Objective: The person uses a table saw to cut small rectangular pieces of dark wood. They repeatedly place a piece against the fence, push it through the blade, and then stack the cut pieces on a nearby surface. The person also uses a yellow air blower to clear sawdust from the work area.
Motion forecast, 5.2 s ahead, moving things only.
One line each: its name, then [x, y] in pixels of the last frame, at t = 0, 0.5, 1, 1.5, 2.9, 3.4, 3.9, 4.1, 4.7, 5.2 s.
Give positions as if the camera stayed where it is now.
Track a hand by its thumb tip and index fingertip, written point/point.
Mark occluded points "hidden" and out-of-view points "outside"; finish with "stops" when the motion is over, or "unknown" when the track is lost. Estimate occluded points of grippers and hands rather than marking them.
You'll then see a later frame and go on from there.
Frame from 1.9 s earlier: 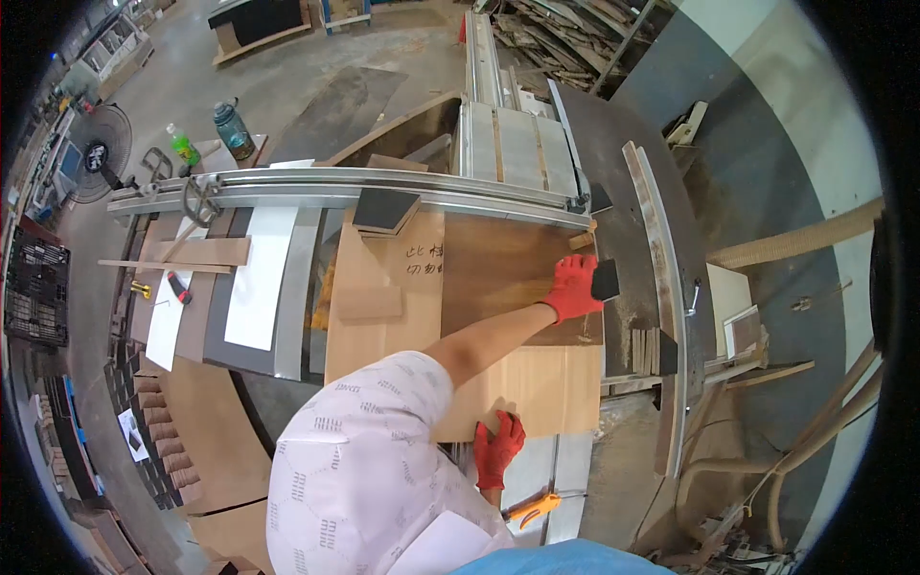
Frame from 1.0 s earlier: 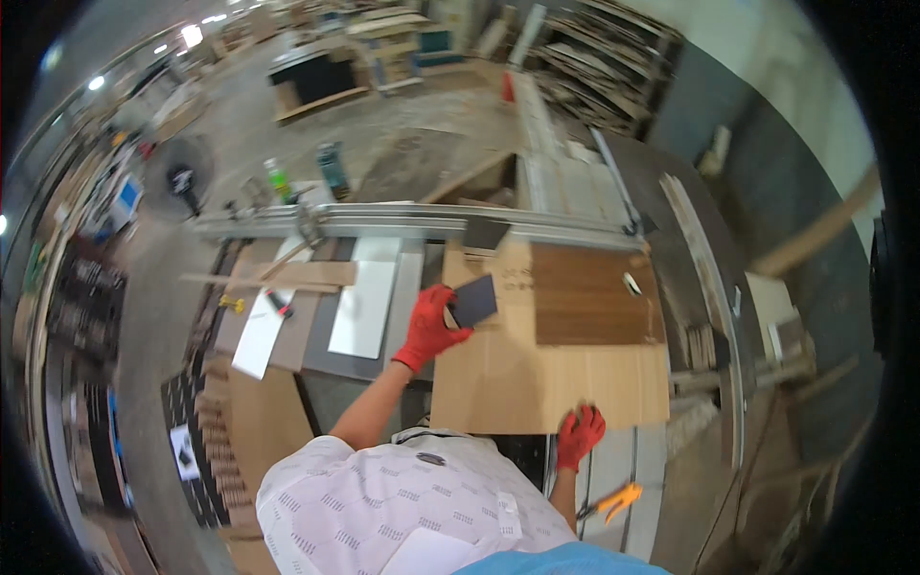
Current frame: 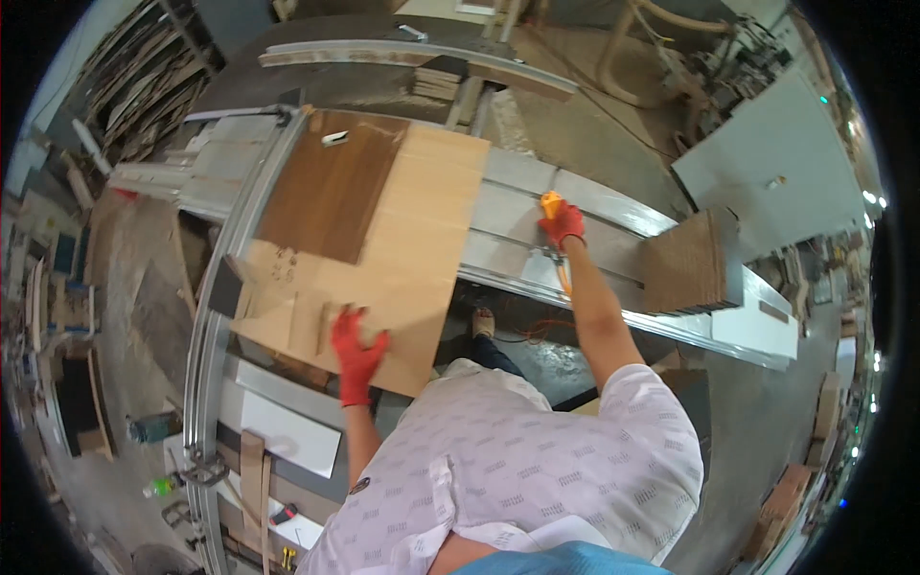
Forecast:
yellow air blow gun: [552, 210] [559, 237] [630, 445] [576, 425] hidden [546, 348] [369, 492] [395, 499] [402, 488] [372, 475]
left hand: [379, 333]/[357, 309] [408, 330]/[397, 316] [403, 328]/[395, 315] [403, 328]/[396, 314] [409, 358]/[406, 350] [395, 483]/[410, 480] [464, 491]/[468, 463] [472, 488]/[476, 461] [468, 479]/[468, 463] [453, 490]/[459, 468]
right hand: [541, 220]/[559, 205] [559, 233]/[552, 245] [628, 444]/[628, 449] [567, 429]/[569, 442] unknown

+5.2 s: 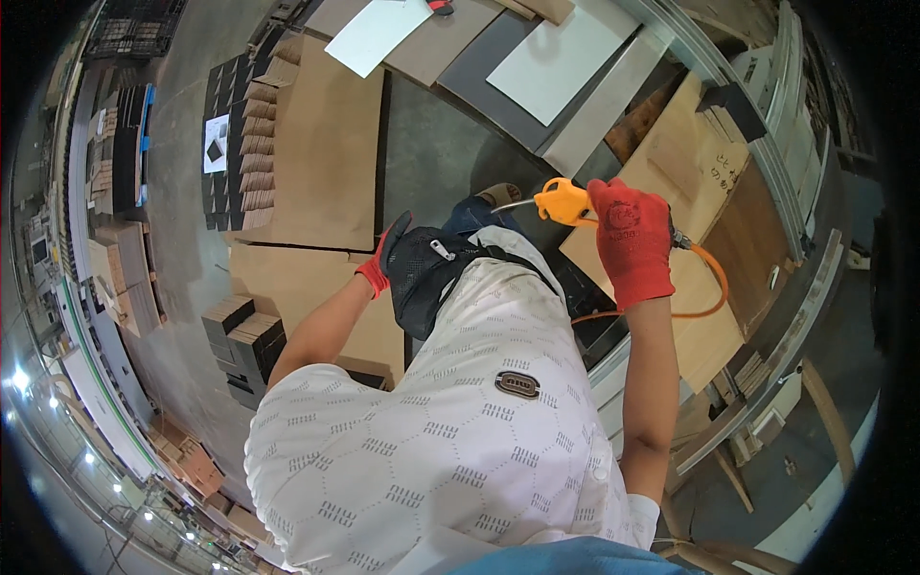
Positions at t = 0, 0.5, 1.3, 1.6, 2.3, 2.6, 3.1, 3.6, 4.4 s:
yellow air blow gun: [563, 203] [543, 199] [497, 230] [506, 210] [589, 245] [655, 362] [589, 500] [372, 562] [516, 481]
left hand: [405, 215]/[433, 232] [411, 220]/[439, 234] [402, 225]/[433, 247] [408, 216]/[448, 242] [408, 201]/[433, 225] [418, 193]/[428, 212] [616, 191]/[627, 191] [619, 329]/[630, 334] unknown
right hand: [600, 215]/[595, 204] [580, 204]/[577, 200] [539, 222]/[531, 218] [554, 211]/[547, 204] [631, 263]/[627, 249] [652, 389]/[664, 388] [582, 477]/[593, 486] [415, 549]/[417, 556] [519, 452]/[520, 462]

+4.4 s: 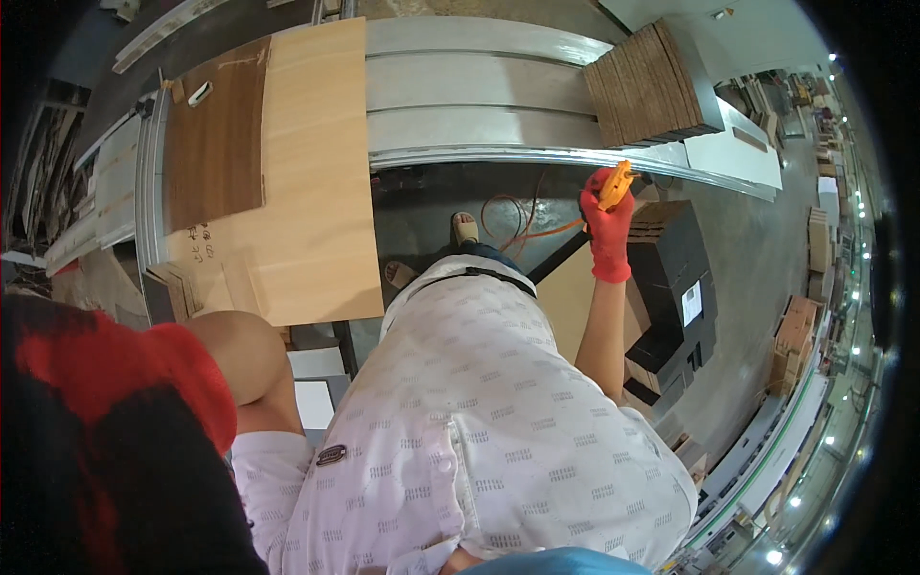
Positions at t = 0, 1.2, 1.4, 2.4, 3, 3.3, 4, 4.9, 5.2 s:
yellow air blow gun: [615, 185] [550, 46] [507, 49] [505, 58] stops
stack of dark boards: [654, 86] [654, 86] [654, 86] [654, 86] [647, 91] [626, 89] [591, 87] [578, 78] [578, 78]
dark wood board: hidden hidden hidden hidden hidden hidden hidden [639, 42] [679, 9]
right hand: [584, 191]/[593, 179] [531, 61]/[546, 46] [509, 74]/[518, 52] [602, 156]/[612, 148] [602, 156]/[607, 148] [588, 163]/[592, 152] [574, 157]/[577, 148] [645, 83]/[668, 82] [687, 26]/[676, 14]

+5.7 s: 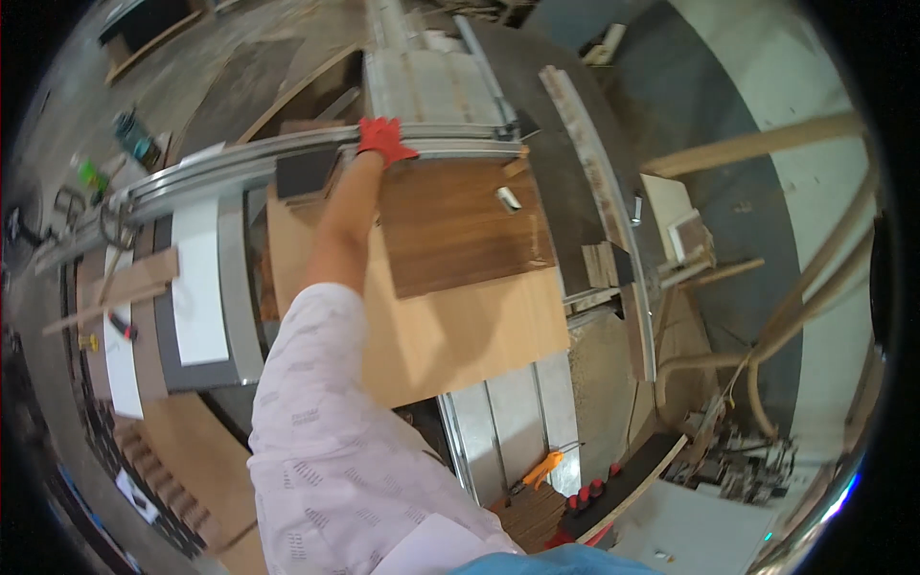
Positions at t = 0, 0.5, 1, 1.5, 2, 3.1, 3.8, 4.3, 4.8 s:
dark wood board: [628, 484] [614, 460] [557, 340] [544, 212] [542, 211] [549, 199] [550, 192] [549, 184] [544, 180]
sliding saw carriage with wooden jig and fence: [410, 287] [413, 292] [426, 302] [442, 284] [442, 284] [442, 284] [431, 265] [432, 259] [431, 255]
left hand: [419, 159]/[402, 124] [411, 157]/[400, 129] [408, 166]/[399, 133] [535, 247]/[517, 201] [536, 238]/[520, 198] [538, 228]/[527, 192] [540, 219]/[530, 186] [539, 213]/[527, 179] [536, 209]/[523, 174]
right hand: [620, 480]/[616, 458] [596, 462]/[594, 440] [576, 349]/[569, 334] [562, 220]/[559, 221] [545, 218]/[545, 227] [457, 166]/[461, 152] [413, 145]/[432, 131] [411, 141]/[428, 127] [409, 139]/[426, 125]

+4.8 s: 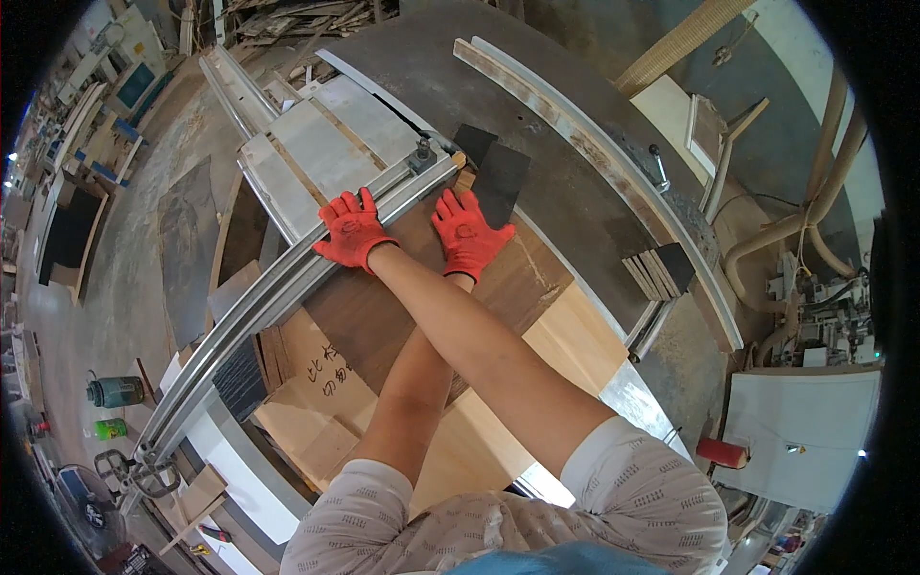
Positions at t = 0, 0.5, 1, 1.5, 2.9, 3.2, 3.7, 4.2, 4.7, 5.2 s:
dark wood board: [499, 184] [497, 179] [494, 177] [490, 182] [480, 187] [481, 193] [481, 186] [470, 190] [474, 185] [478, 183]
dark wood offcut: hidden hidden hidden hidden [503, 171] [559, 165] [711, 284] [712, 296] stops
left hand: [509, 226]/[469, 194] [507, 222]/[468, 192] [506, 219]/[468, 190] [504, 217]/[465, 187] [506, 219]/[466, 187] [500, 219]/[461, 181] [492, 208]/[456, 178] [462, 204]/[435, 177] [311, 215]/[286, 218] [315, 214]/[290, 218]
right hand: [315, 248]/[325, 211] [316, 245]/[325, 209] [316, 244]/[324, 208] [315, 241]/[325, 207] [534, 181]/[492, 156] [585, 190]/[576, 142] [700, 309]/[721, 284] [634, 294]/[655, 260] [447, 226]/[457, 194] [457, 225]/[463, 196]

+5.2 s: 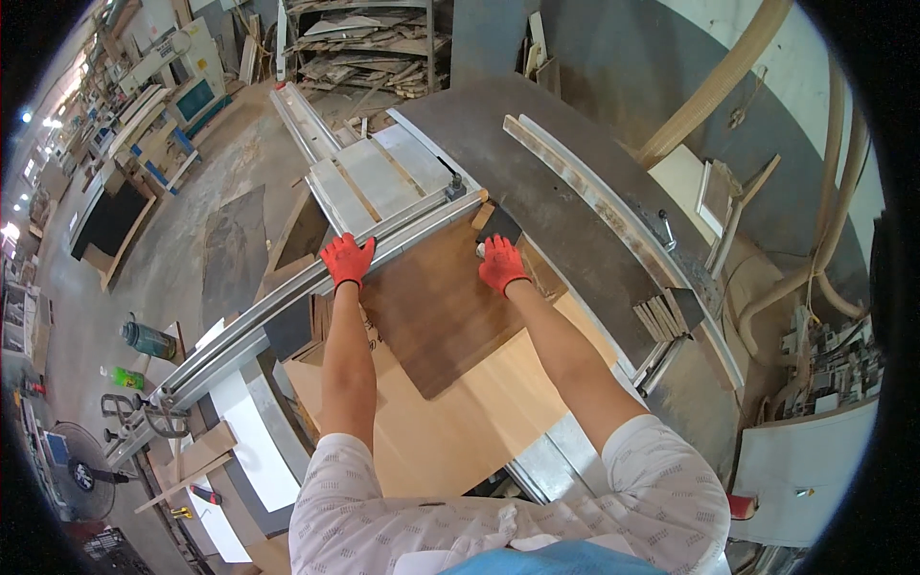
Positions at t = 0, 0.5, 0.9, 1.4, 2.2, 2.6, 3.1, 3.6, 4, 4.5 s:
dark wood board: [500, 227] [508, 239] [507, 251] [525, 262] [591, 496] [610, 501] [577, 460] [302, 363] [306, 345] [317, 339]
sliding saw carriage with wooden jig and fence: [436, 385] [438, 397] [436, 409] [465, 408] [453, 433] stops
left hand: [371, 240]/[349, 241] [375, 249]/[354, 249] [380, 259]/[357, 255] [539, 280]/[506, 252] [517, 491]/[597, 434] [537, 508]/[607, 439] [538, 478]/[549, 412] [299, 376]/[285, 332] [308, 366]/[297, 322] [329, 369]/[294, 316]
right hand: [482, 261]/[488, 239] [489, 276]/[495, 250] [501, 351]/[508, 324] [531, 438]/[539, 420] [528, 431]/[536, 417] [529, 429]/[535, 415] [531, 428]/[537, 415] stops

